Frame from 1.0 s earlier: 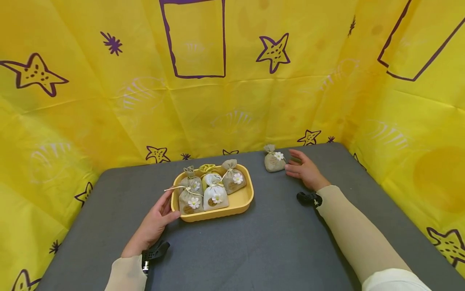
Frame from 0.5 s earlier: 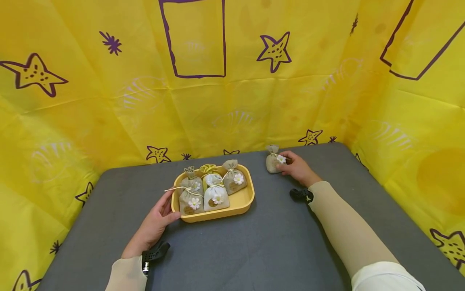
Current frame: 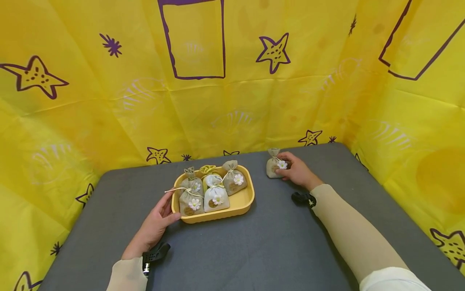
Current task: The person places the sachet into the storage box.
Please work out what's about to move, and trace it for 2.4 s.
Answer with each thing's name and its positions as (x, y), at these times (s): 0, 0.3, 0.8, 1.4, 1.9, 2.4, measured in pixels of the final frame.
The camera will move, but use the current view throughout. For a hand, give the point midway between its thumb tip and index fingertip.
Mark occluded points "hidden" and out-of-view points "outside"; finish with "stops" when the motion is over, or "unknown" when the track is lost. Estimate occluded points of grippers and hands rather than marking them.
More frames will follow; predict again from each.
beige sachet with white flower: (275, 166) (278, 173) (282, 183) (264, 169) (233, 184) (237, 192)
right hand: (274, 166) (275, 174) (281, 184) (265, 171) (234, 186) (238, 191)

